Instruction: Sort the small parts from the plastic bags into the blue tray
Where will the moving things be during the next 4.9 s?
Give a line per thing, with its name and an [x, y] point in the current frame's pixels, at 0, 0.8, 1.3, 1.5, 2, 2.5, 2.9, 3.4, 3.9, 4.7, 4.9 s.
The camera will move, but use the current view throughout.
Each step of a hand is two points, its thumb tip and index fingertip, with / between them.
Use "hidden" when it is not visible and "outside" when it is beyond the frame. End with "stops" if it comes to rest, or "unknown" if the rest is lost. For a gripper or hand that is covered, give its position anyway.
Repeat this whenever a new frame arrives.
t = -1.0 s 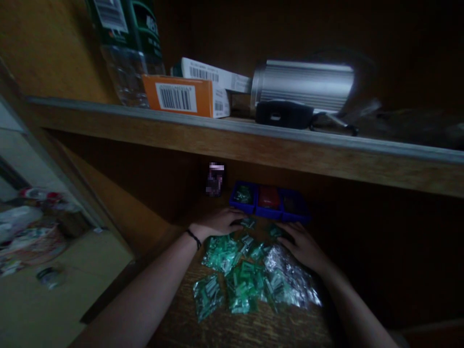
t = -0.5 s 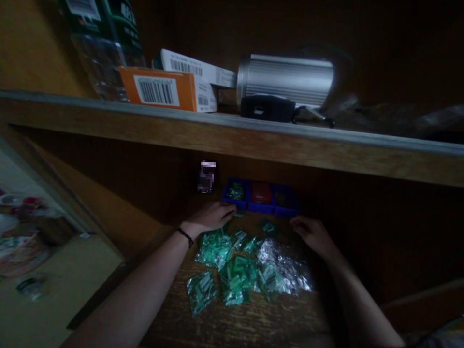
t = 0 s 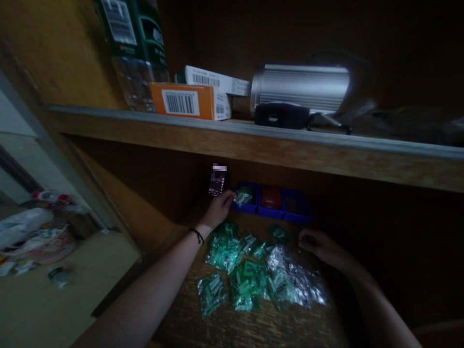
small bag of green parts: [249, 243] [249, 243] [249, 243] [249, 243] [250, 240] [248, 230] [241, 200] [246, 196] stops
small bag of green parts: [228, 231] [228, 231] [228, 231] [228, 231] [228, 231] [228, 231] [228, 231] [228, 231] [229, 227] [231, 221] [229, 219]
small clear plastic bag: [302, 242] [298, 230] [294, 204] [294, 204] hidden hidden hidden hidden hidden hidden hidden
small clear plastic bag: hidden hidden hidden hidden hidden [299, 242] [299, 236] [304, 220] [294, 205] hidden hidden
small clear plastic bag: hidden hidden hidden hidden hidden hidden hidden hidden hidden [287, 246] [285, 231]
left hand: [233, 198]/[236, 201] [242, 206]/[244, 200] [243, 210]/[244, 204] [241, 208]/[244, 204] [253, 248]/[260, 237] [252, 232]/[254, 228] [239, 199]/[240, 197] [243, 202]/[246, 196] [246, 216]/[248, 217] [237, 226]/[238, 217] [238, 218]/[240, 207]
right hand: [300, 242]/[300, 245] [308, 230]/[304, 231] [313, 219]/[309, 211] [301, 227]/[295, 222] [304, 246]/[289, 232] [302, 243]/[298, 244] [302, 232]/[303, 233] [315, 221]/[310, 219] [305, 225]/[300, 219] [283, 245]/[284, 247] [294, 227]/[293, 232]

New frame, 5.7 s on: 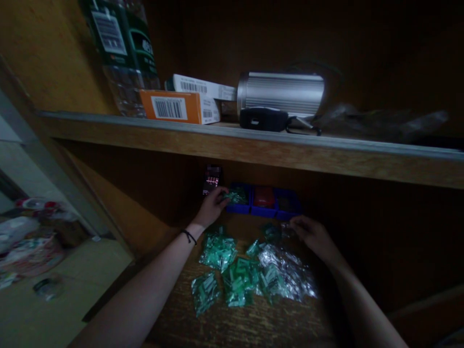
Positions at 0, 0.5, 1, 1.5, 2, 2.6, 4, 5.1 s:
small bag of green parts: [215, 231] [215, 231] [215, 231] [216, 228] [223, 210] [240, 197] [238, 196] hidden
small bag of green parts: [270, 232] [270, 232] [270, 232] [270, 232] [270, 232] [270, 232] [261, 223] [239, 197]
small clear plastic bag: [286, 230] [295, 219] [286, 204] hidden hidden hidden hidden hidden
small clear plastic bag: hidden hidden hidden [276, 231] [290, 207] [287, 204] hidden hidden
small clear plastic bag: hidden hidden hidden hidden hidden hidden [271, 225] [284, 230]
left hand: [229, 199]/[229, 195] [237, 202]/[239, 202] [236, 206]/[235, 202] [218, 232]/[221, 228] [224, 206]/[226, 203] [242, 208]/[243, 202] [257, 227]/[261, 227] [233, 197]/[235, 192]
right hand: [292, 224]/[290, 226] [302, 217]/[301, 214] [297, 218]/[293, 210] [280, 234]/[274, 228] [298, 215]/[294, 209] [279, 236]/[274, 225] [275, 226]/[272, 217] [283, 226]/[281, 222]

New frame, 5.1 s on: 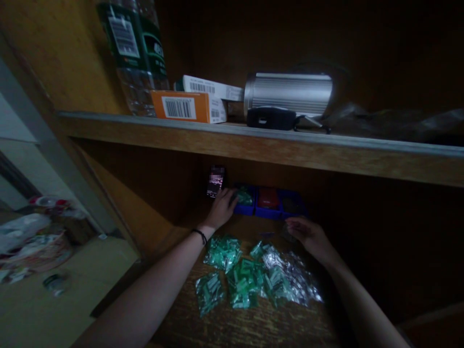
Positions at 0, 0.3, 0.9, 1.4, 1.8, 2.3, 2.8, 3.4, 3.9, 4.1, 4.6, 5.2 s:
small bag of green parts: hidden hidden hidden hidden hidden [230, 256] [230, 250] [239, 228] [242, 230] [244, 227] [243, 211] [246, 198]
small bag of green parts: hidden hidden hidden hidden hidden hidden [229, 255] [236, 232] [235, 236] stops
small clear plastic bag: [289, 231] [290, 229] [288, 229] [294, 229] [296, 223] [292, 205] hidden hidden hidden hidden hidden hidden
left hand: [237, 198]/[239, 192] [236, 199]/[242, 192] [238, 196]/[240, 193] [242, 204]/[241, 207] [247, 219]/[249, 220] [257, 245]/[263, 244] [218, 253]/[230, 234] [239, 227]/[236, 224] [242, 224]/[243, 224] [243, 219]/[241, 221] [241, 210]/[238, 211] [242, 200]/[244, 202]
right hand: [288, 228]/[285, 223] [291, 225]/[289, 221] [289, 225]/[288, 217] [293, 228]/[291, 231] [302, 224]/[294, 223] [278, 243]/[273, 230] [276, 241]/[269, 237] [280, 235]/[272, 232] [272, 238]/[270, 239] [273, 238]/[270, 239] [277, 233]/[274, 237] [288, 223]/[285, 223]

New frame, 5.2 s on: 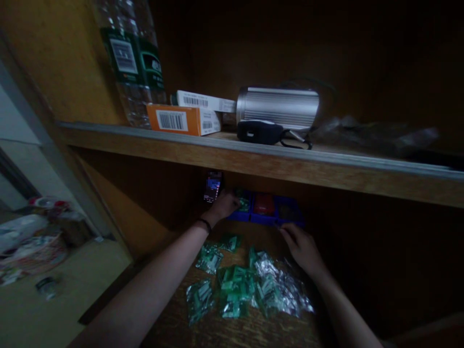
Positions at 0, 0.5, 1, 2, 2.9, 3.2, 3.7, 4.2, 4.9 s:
small bag of green parts: [231, 243] [231, 243] [231, 240] [244, 205] [237, 201] [237, 201] hidden hidden hidden
small bag of green parts: [211, 254] [211, 254] [211, 254] [211, 254] [211, 254] [213, 253] [239, 202] [240, 203] [244, 203]
small clear plastic bag: hidden hidden [261, 261] [282, 231] [286, 210] hidden hidden hidden hidden
small clear plastic bag: hidden hidden hidden hidden hidden hidden [276, 241] [280, 231] [282, 235]
left hand: [238, 205]/[240, 208] [227, 244]/[232, 231] [233, 246]/[239, 228] [238, 201]/[245, 202] [211, 257]/[221, 241] [215, 248]/[213, 249] [236, 194]/[237, 195] [240, 200]/[243, 200] [238, 205]/[242, 207]
right hand: [282, 230]/[279, 230] [296, 222]/[294, 215] [264, 264]/[261, 260] [289, 229]/[288, 226] [273, 243]/[268, 233] [268, 250]/[265, 247] [278, 238]/[280, 240] [287, 231]/[284, 233] [290, 231]/[288, 234]

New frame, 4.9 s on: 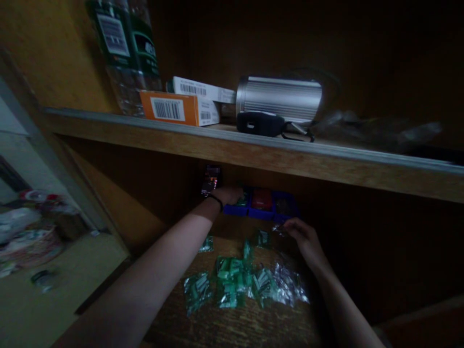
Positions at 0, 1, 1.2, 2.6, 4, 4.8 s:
small bag of green parts: [207, 245] [199, 246] [203, 241] [243, 199] [238, 195] [238, 195]
small bag of green parts: [263, 238] [262, 239] [265, 239] [254, 227] stops
small clear plastic bag: [279, 229] [284, 206] hidden hidden hidden hidden
left hand: [235, 200]/[240, 202] [203, 246]/[202, 241] [207, 242]/[207, 238] [245, 202]/[247, 204] [224, 196]/[224, 194] [226, 199]/[230, 197]
right hand: [287, 226]/[285, 229] [266, 245]/[260, 232] [267, 243]/[262, 231] [280, 230]/[275, 222] [281, 233]/[276, 230] [275, 238]/[270, 231]

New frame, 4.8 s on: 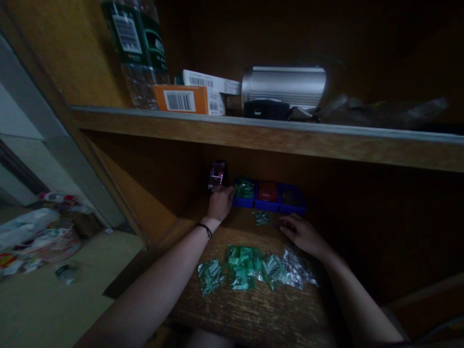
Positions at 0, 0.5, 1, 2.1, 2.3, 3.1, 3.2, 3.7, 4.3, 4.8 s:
small clear plastic bag: hidden hidden hidden hidden hidden hidden [278, 228] [277, 223] [287, 218] [287, 198]
left hand: [233, 191]/[236, 190] [240, 194]/[238, 190] [235, 193]/[236, 189] [240, 204]/[237, 201] [239, 207]/[236, 202] [235, 203]/[238, 192] stops
right hand: [281, 227]/[277, 221] [278, 230]/[276, 222] [280, 229]/[278, 220] [281, 228]/[279, 221] [281, 228]/[280, 227] [278, 230]/[277, 227] [279, 229]/[279, 229] [279, 229]/[272, 218] [291, 215]/[289, 212] [296, 212]/[293, 206]

